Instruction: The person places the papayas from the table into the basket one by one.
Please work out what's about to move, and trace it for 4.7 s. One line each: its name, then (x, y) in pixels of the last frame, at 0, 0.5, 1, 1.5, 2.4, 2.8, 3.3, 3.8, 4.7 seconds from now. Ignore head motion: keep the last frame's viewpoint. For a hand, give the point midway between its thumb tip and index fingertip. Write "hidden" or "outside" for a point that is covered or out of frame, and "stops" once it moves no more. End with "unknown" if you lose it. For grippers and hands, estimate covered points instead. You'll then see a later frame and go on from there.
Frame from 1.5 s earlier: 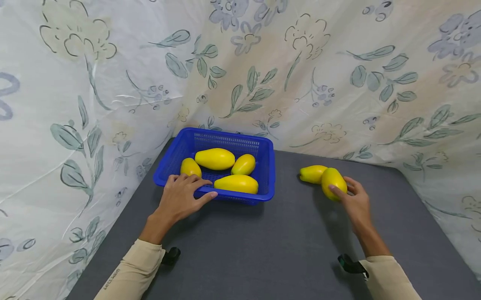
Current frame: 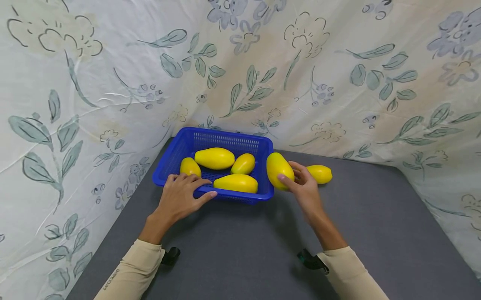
yellow papaya: (280, 171) (253, 167) stops
right hand: (287, 168) (282, 170) (290, 173) (297, 175) (325, 174) (332, 174) (332, 174) (331, 172) (326, 172)

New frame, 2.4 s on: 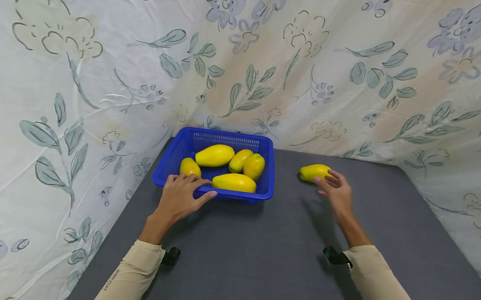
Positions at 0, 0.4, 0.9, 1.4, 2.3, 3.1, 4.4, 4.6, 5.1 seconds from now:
yellow papaya: (316, 173) (316, 173) (316, 173) (316, 173) (314, 174) (311, 175) (298, 169) (293, 167) (277, 164)
right hand: (326, 173) (332, 173) (332, 173) (331, 171) (326, 171) (323, 174) (312, 168) (307, 167) (290, 165)

